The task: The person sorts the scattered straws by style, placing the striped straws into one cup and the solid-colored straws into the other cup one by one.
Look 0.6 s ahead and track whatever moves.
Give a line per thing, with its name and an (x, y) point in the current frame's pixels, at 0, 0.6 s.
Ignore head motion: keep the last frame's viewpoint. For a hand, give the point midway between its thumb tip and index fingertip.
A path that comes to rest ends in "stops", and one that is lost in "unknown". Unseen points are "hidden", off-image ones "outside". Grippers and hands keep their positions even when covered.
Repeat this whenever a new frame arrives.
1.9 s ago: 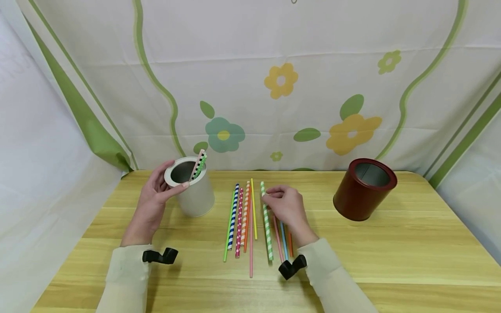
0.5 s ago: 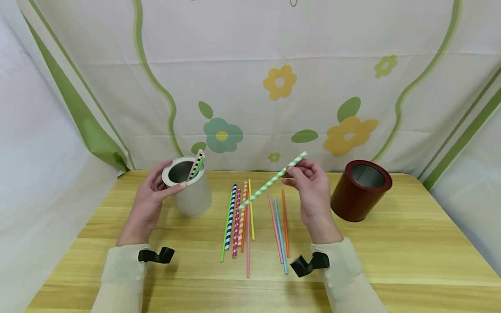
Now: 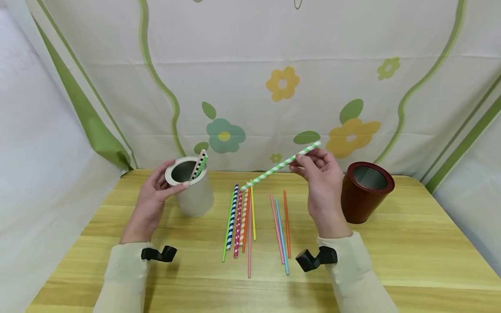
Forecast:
green and white striped straw: (281, 165) (257, 150)
right hand: (302, 153) (276, 140)

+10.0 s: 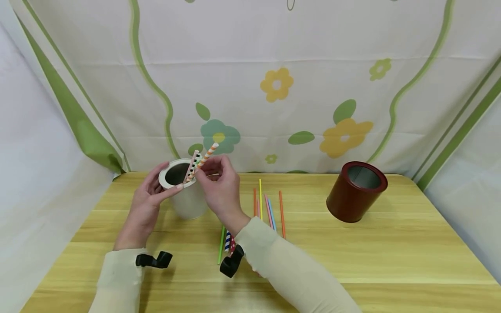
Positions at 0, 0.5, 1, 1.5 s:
orange and white striped straw: (201, 163) (201, 165) (190, 172) (188, 175)
right hand: (198, 166) (195, 172) (196, 177) (211, 188)

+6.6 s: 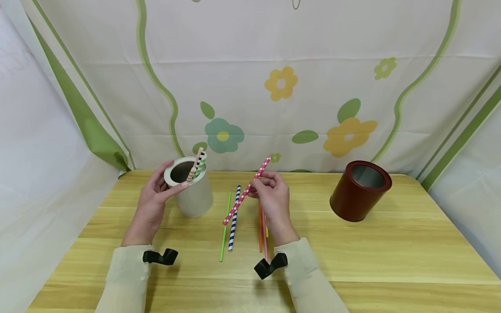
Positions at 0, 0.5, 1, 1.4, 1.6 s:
pink straw with white dots: (247, 191) (254, 176) (252, 162) (247, 152) (244, 148)
right hand: (255, 176) (265, 165) (263, 153) (257, 145) (254, 140)

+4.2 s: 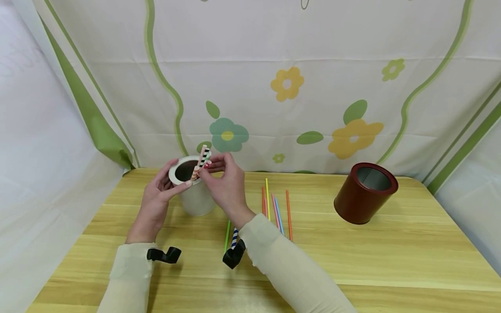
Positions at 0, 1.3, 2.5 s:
blue and white striped straw: (235, 237) (235, 237) (242, 218)
right hand: (203, 166) (252, 183) (240, 207)

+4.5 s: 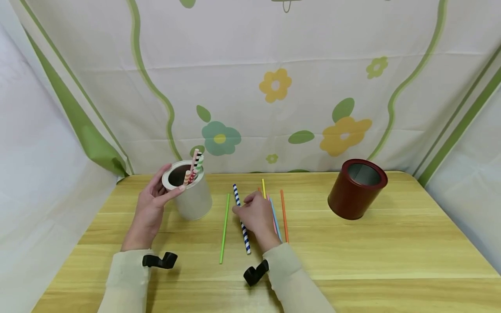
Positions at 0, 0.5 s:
blue and white striped straw: (242, 219) (242, 204)
right hand: (238, 207) (242, 191)

